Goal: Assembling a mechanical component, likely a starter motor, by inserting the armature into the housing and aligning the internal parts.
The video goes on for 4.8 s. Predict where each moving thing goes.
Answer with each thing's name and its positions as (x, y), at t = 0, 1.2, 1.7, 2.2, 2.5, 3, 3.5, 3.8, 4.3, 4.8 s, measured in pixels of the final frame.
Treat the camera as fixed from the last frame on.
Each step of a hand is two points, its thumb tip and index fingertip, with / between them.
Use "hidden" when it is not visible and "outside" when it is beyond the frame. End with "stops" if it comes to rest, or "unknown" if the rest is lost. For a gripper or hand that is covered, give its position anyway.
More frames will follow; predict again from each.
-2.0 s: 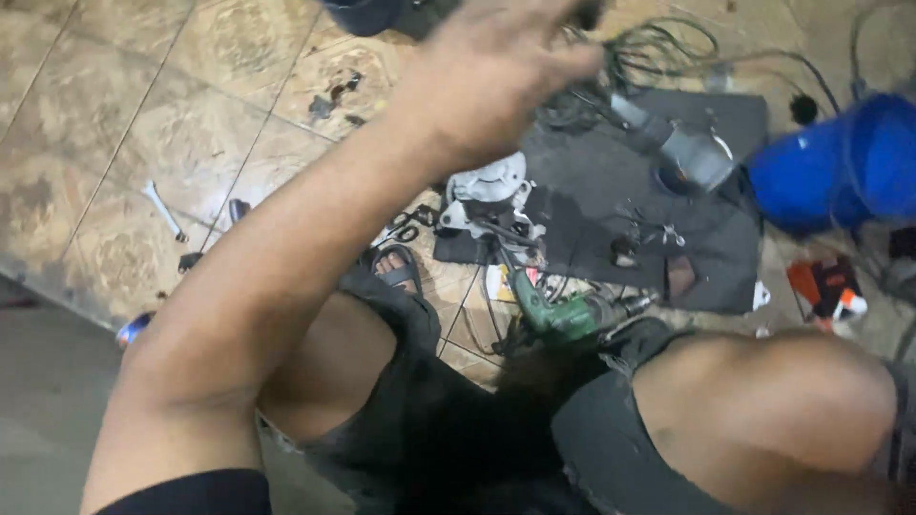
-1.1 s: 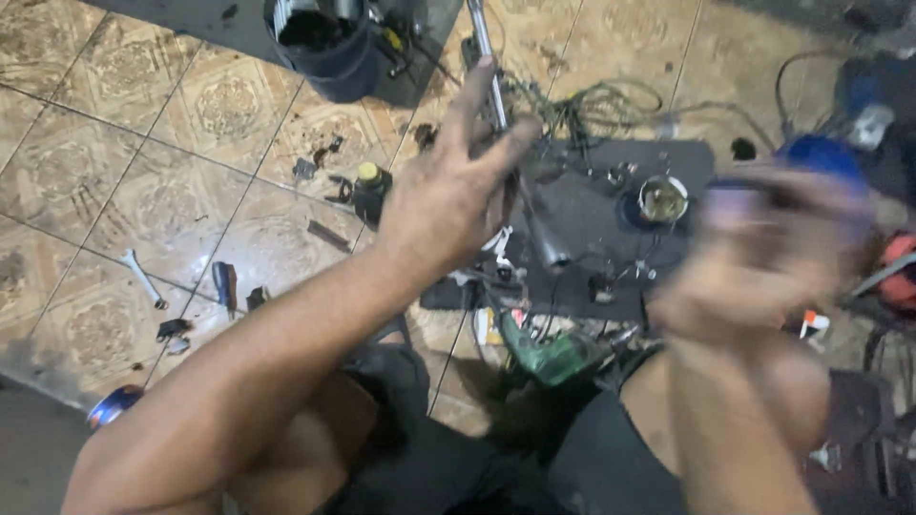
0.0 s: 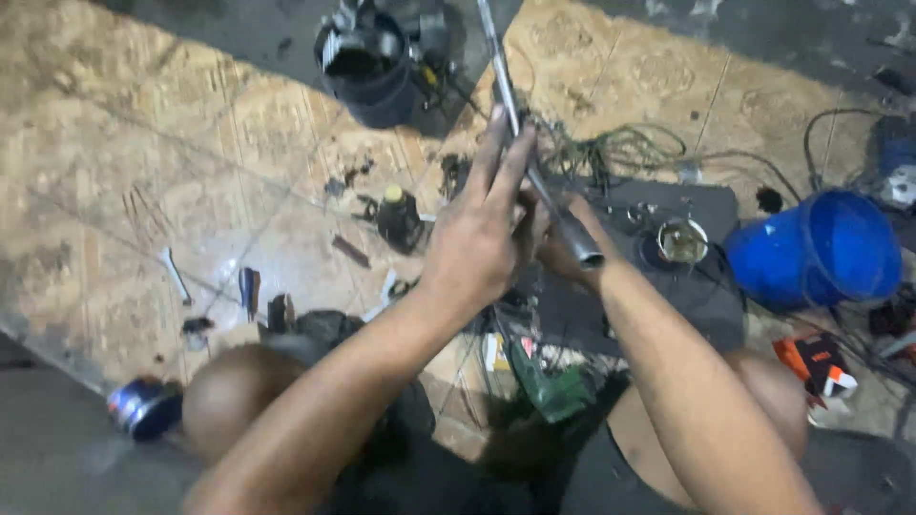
Y-shaped socket wrench: (521, 149) (509, 189) (502, 177) (536, 166) (508, 173) (532, 173) (531, 146) (511, 150) (534, 157) (510, 164)
starter motor with silver housing: (518, 265) (475, 277) (507, 273) (508, 274) (509, 274) (510, 274) (511, 275) (490, 268) (487, 253) (487, 258)
left hand: (542, 190)/(532, 127) (498, 172)/(512, 170) (489, 129)/(514, 154) (515, 153)/(536, 173) (495, 124)/(510, 133) (515, 192)/(533, 165) (523, 156)/(528, 147) (482, 134)/(504, 145) (545, 187)/(564, 182) (530, 165)/(531, 150)
right hand: (528, 231)/(529, 223) (487, 250)/(494, 229) (497, 232)/(505, 230) (503, 245)/(512, 215) (503, 244)/(505, 214) (503, 237)/(505, 217) (501, 204)/(497, 202) (497, 220)/(510, 188) (474, 222)/(525, 175) (479, 215)/(519, 187)

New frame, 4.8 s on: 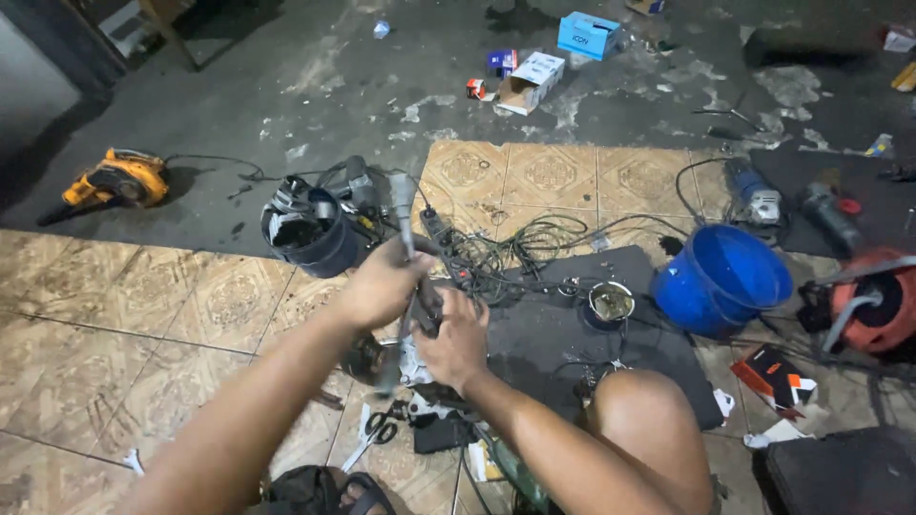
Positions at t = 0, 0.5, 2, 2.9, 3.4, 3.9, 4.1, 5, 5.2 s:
Y-shaped socket wrench: (414, 272) (420, 269) (417, 275) (428, 272) (446, 264) (426, 274) (453, 270) (454, 272) (426, 284)
starter motor with silver housing: (418, 355) (421, 367) (424, 377) (420, 368) (422, 358) (415, 361) (417, 361) (408, 361) (411, 369)
left hand: (428, 269)/(430, 258) (408, 286)/(424, 272) (386, 250)/(430, 266) (430, 221)/(448, 234) (459, 259)/(465, 260) (461, 258)/(444, 241) (459, 275)/(464, 262) (459, 268)/(455, 263) (465, 290)/(472, 285)
right hand: (408, 320)/(438, 287) (418, 327)/(437, 294) (422, 332)/(434, 303) (419, 321)/(433, 300) (417, 323)/(426, 306) (419, 321)/(428, 300) (411, 327)/(425, 322) (411, 333)/(422, 322) (418, 318)/(433, 306)

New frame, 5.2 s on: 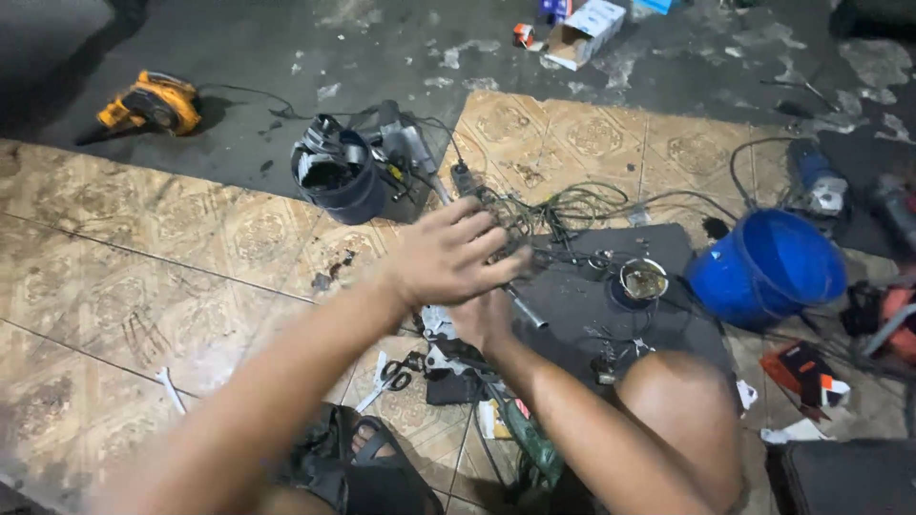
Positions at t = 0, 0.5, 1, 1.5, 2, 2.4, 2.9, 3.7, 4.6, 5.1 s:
Y-shaped socket wrench: (472, 243) (449, 250) (488, 230) (453, 227) (484, 229) (462, 238) (470, 238) (453, 237) (447, 245) (493, 247)
left hand: (513, 253)/(522, 248) (425, 173)/(458, 204) (507, 253)/(508, 244) (465, 184)/(472, 211) (521, 253)/(526, 231) (452, 169)/(487, 203) (522, 252)/(518, 246) (481, 217)/(446, 203) (481, 192)/(449, 196) (496, 274)/(504, 266)
right hand: (455, 277)/(471, 265) (436, 278)/(463, 262) (448, 293)/(454, 287) (440, 281)/(458, 268) (452, 281)/(457, 261) (441, 283)/(455, 270) (443, 281)/(452, 271) (433, 287)/(449, 263) (437, 292)/(450, 282) (464, 275)/(460, 257)

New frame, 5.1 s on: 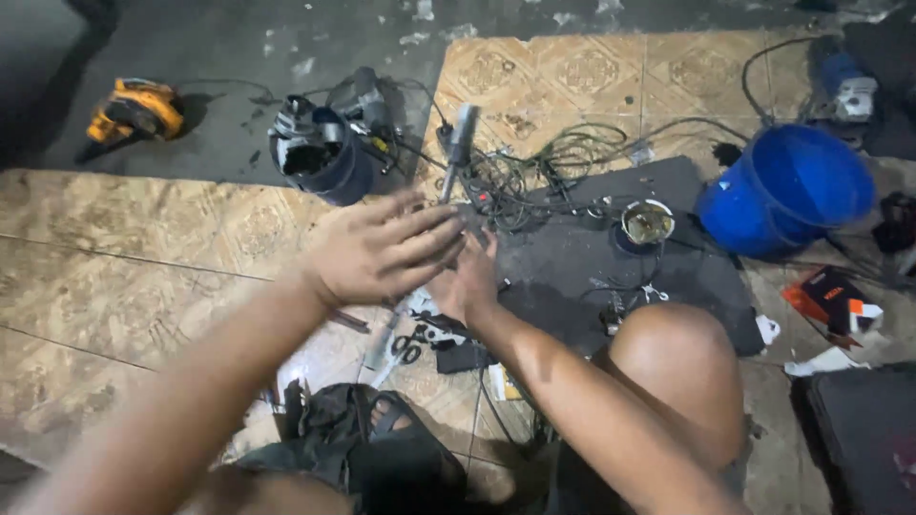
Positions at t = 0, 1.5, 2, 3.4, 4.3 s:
Y-shaped socket wrench: (437, 229) (408, 218) (421, 226) (358, 274) (358, 280)
left hand: (441, 257)/(453, 247) (429, 159)/(413, 178) (443, 219)/(438, 220) (333, 227)/(362, 227) (318, 242)/(337, 240)
right hand: (443, 254)/(437, 235) (423, 275)/(415, 266) (438, 276)/(448, 267) (415, 333)/(416, 309) (418, 325)/(418, 311)

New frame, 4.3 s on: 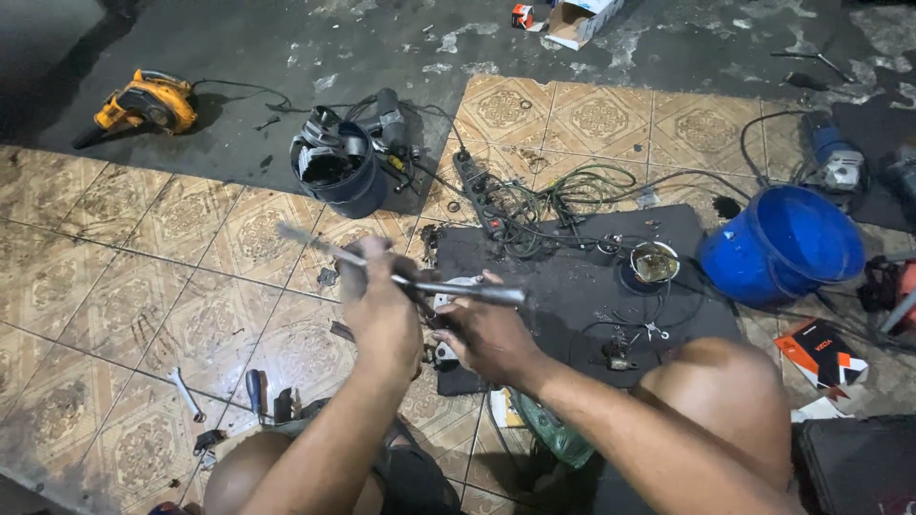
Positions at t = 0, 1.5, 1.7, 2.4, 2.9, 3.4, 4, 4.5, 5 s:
Y-shaped socket wrench: (405, 283) hidden (417, 281) (418, 294) (405, 292) (416, 292) (428, 320) (428, 283) (419, 316)
starter motor with silver housing: (452, 315) (476, 310) (460, 315) (460, 311) (457, 316) (467, 314) (472, 321) (459, 336) (464, 325)
left hand: (375, 241)/(387, 242) (418, 336)/(413, 340) (387, 280)/(391, 267) (371, 326)/(365, 324) (369, 290)/(360, 300) (382, 311)/(373, 312) (453, 344)/(446, 285) (415, 281)/(427, 267) (412, 313)/(427, 302)
right hand: (443, 336)/(443, 322) (419, 336)/(407, 305) (422, 325)/(412, 305) (420, 318)/(416, 314) (420, 320)/(419, 308) (419, 320)/(418, 314) (426, 327)/(408, 297) (430, 333)/(441, 293) (450, 316)/(441, 286)

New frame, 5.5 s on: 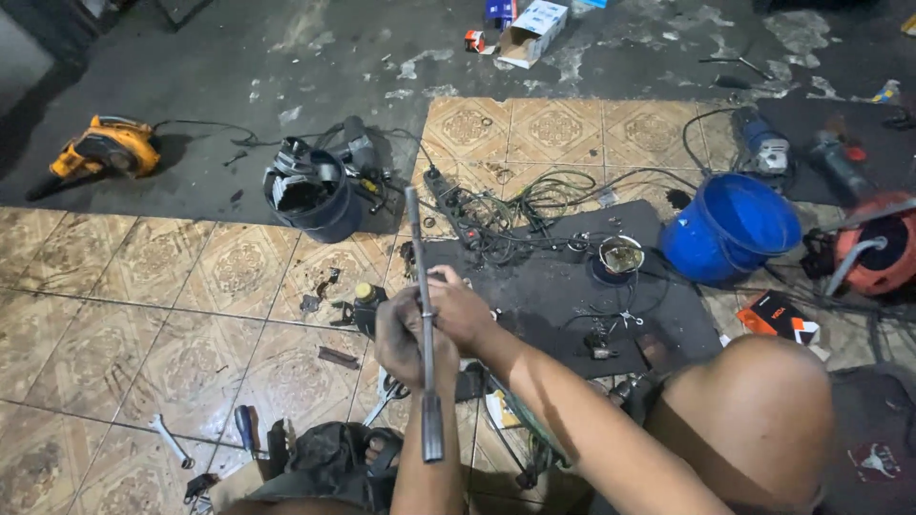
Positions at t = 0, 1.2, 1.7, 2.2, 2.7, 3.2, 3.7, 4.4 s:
Y-shaped socket wrench: (426, 318) (421, 281) (415, 290) (410, 292) (411, 292) (407, 286) (412, 296) (406, 296)
left hand: (403, 297)/(423, 288) (418, 286)/(432, 280) (392, 262)/(427, 288) (414, 308)/(406, 279) (386, 268)/(420, 289) (416, 305)/(398, 276) (384, 262)/(423, 302) (393, 296)/(419, 284)

